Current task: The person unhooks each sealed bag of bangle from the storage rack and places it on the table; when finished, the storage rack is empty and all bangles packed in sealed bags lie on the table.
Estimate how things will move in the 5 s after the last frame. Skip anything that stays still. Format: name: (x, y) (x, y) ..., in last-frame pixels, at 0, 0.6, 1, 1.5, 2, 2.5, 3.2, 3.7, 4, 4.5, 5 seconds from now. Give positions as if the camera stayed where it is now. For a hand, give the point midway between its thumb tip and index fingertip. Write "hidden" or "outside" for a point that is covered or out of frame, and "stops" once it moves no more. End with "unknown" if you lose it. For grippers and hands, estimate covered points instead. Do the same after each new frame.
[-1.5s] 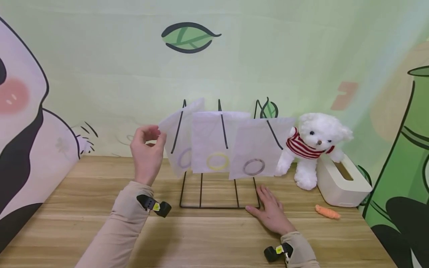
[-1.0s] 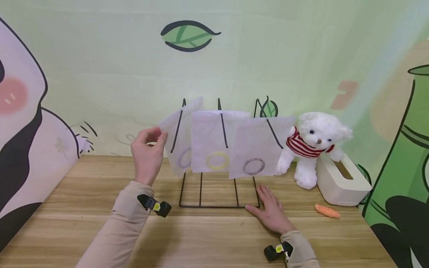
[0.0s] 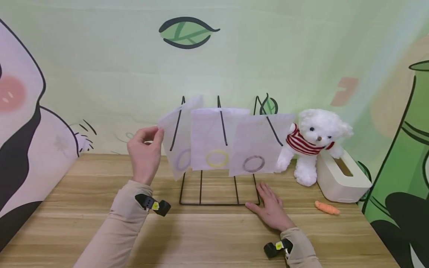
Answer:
sealed bag with purple bangle: (179, 140) (177, 142) (177, 143) (176, 145) (176, 145) (175, 148) (175, 152) (175, 155) (175, 156) (174, 158) (173, 161)
left hand: (163, 129) (161, 130) (161, 131) (160, 131) (161, 132) (160, 132) (157, 135) (155, 136) (154, 137) (152, 139) (151, 139)

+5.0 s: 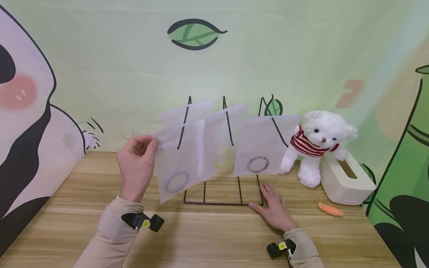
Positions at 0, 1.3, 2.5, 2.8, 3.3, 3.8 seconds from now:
sealed bag with purple bangle: (179, 160) (176, 166) (173, 170) (173, 173) (170, 173) (169, 176)
left hand: (158, 138) (155, 141) (153, 143) (152, 143) (150, 143) (148, 144)

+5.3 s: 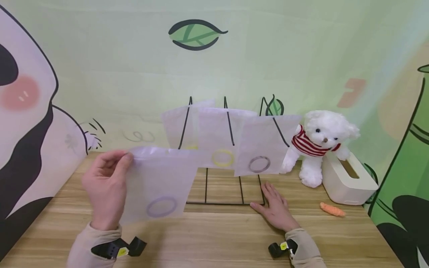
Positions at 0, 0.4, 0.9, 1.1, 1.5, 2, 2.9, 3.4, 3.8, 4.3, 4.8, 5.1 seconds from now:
sealed bag with purple bangle: (158, 184) (139, 190) hidden hidden hidden hidden (109, 221) (105, 226) (106, 230) (107, 231) (108, 230) (120, 236)
left hand: (134, 151) (113, 157) (88, 161) (85, 163) (81, 168) (85, 175) (85, 188) (86, 192) stops

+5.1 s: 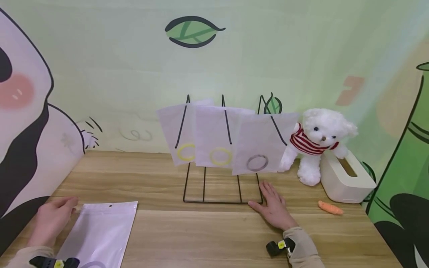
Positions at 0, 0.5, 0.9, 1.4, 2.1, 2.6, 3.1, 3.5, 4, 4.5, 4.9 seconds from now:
sealed bag with yellow bangle: (180, 135) (180, 135) (180, 135) (180, 135) (180, 135) (182, 135) (183, 135) (183, 137) (182, 141) (182, 145) (181, 147)
left hand: (84, 192) (107, 168) (133, 146) (151, 131) (160, 121) (168, 121) (173, 121) (171, 121) (170, 123) (170, 126) (169, 127)

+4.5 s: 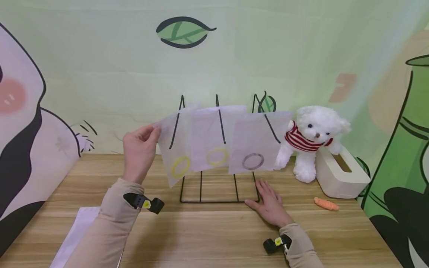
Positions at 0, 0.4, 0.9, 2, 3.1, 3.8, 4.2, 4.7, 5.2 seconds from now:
sealed bag with yellow bangle: (177, 146) (177, 148) (177, 150) (176, 155) (176, 158) (175, 160) stops
left hand: (164, 127) (163, 128) (162, 130) (160, 134) (159, 138) (158, 140) stops

